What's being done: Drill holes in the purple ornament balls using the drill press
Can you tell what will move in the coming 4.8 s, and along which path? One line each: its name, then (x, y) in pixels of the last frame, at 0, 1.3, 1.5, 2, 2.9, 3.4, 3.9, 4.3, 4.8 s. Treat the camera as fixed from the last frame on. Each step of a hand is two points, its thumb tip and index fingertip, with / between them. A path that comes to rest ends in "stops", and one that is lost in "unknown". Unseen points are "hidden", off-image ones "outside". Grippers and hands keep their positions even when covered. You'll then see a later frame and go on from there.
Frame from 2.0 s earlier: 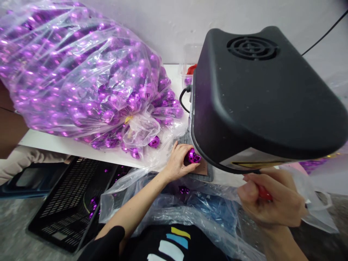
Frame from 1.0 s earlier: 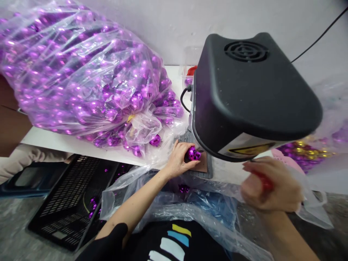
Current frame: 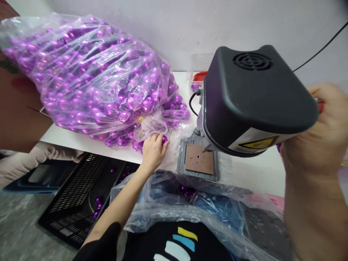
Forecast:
red drill press feed handle: (320, 107) (319, 106) (318, 106) (326, 117) (272, 184) (264, 184) (290, 175) (322, 107) (319, 108)
purple ornament ball: (163, 141) (201, 155) (201, 156) (200, 155) (199, 157) (200, 155) (201, 155) (194, 180) hidden
left hand: (169, 142)/(166, 138) (205, 162)/(202, 149) (205, 162)/(201, 148) (206, 163)/(202, 151) (206, 164)/(202, 153) (207, 164)/(202, 149) (206, 162)/(202, 149) (193, 186)/(202, 167) (173, 139)/(178, 134)
right hand: (282, 94)/(278, 105) (291, 87)/(281, 106) (291, 88)/(280, 106) (294, 105)/(279, 113) (253, 170)/(249, 170) (248, 173)/(244, 169) (272, 153)/(271, 148) (286, 92)/(277, 106) (279, 98)/(277, 106)

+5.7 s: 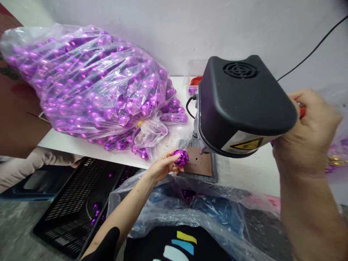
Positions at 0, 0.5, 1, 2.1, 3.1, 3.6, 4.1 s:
red drill press feed handle: (301, 110) (301, 110) (303, 109) hidden (237, 174) (309, 116) (305, 110)
purple ornament ball: (182, 158) (193, 154) (199, 158) (199, 158) (198, 158) (198, 159) hidden
left hand: (181, 156)/(185, 153) (198, 159)/(194, 146) (204, 164)/(201, 154) (205, 165)/(201, 151) (205, 165)/(201, 151) (203, 167)/(200, 153) (171, 146)/(172, 139)
right hand: (272, 98)/(268, 110) (280, 93)/(267, 110) (280, 94)/(267, 110) unknown

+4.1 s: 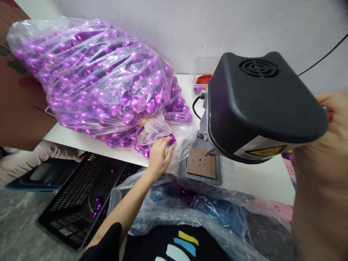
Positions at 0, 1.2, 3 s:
red drill press feed handle: (329, 115) (327, 115) (270, 189)
purple ornament ball: (170, 140) (202, 158) (202, 159)
left hand: (175, 146)/(176, 139) (206, 163)/(204, 151) (209, 167)/(205, 152)
right hand: (291, 104)/(282, 111) (289, 104)/(282, 111) (250, 178)/(249, 174)

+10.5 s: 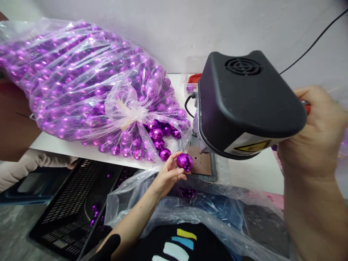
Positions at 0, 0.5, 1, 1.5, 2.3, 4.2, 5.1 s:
red drill press feed handle: (307, 108) (306, 108) (306, 108) (307, 107) (306, 107) (265, 181) (238, 171)
purple ornament ball: (185, 162) (173, 149) (179, 163) (187, 159) (197, 157) stops
left hand: (183, 166)/(182, 152) (172, 143)/(173, 141) (177, 160)/(178, 154) (189, 162)/(187, 153) (201, 161)/(197, 151) (204, 164)/(199, 150) (202, 162)/(200, 150)
right hand: (273, 98)/(269, 107) (271, 99)/(269, 105) (272, 100)/(269, 105) (279, 94)/(269, 108) (287, 96)/(266, 106) (248, 172)/(245, 170) (229, 165)/(228, 166)

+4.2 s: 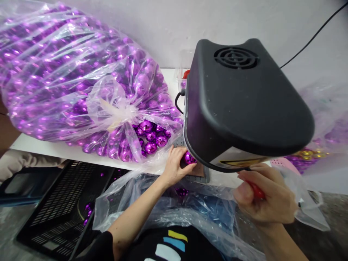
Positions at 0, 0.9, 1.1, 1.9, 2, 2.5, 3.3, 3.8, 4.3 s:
red drill press feed handle: (256, 191) (229, 175) (261, 191) (308, 108) stops
purple ornament ball: hidden hidden hidden hidden hidden (166, 158) (185, 156) (186, 154) (188, 157)
left hand: (196, 165)/(191, 151) (194, 163)/(192, 151) (195, 163)/(193, 151) (163, 147)/(168, 138) (164, 143)/(168, 133) (160, 150)/(171, 151) (189, 162)/(186, 150) (191, 162)/(188, 149) (191, 163)/(189, 150)
right hand: (239, 179)/(235, 176) (220, 168)/(220, 169) (247, 164)/(247, 158) (272, 98)/(265, 108) (269, 99)/(264, 108) (269, 96)/(263, 109) (268, 95)/(266, 109) (273, 92)/(264, 108) (275, 94)/(263, 107)

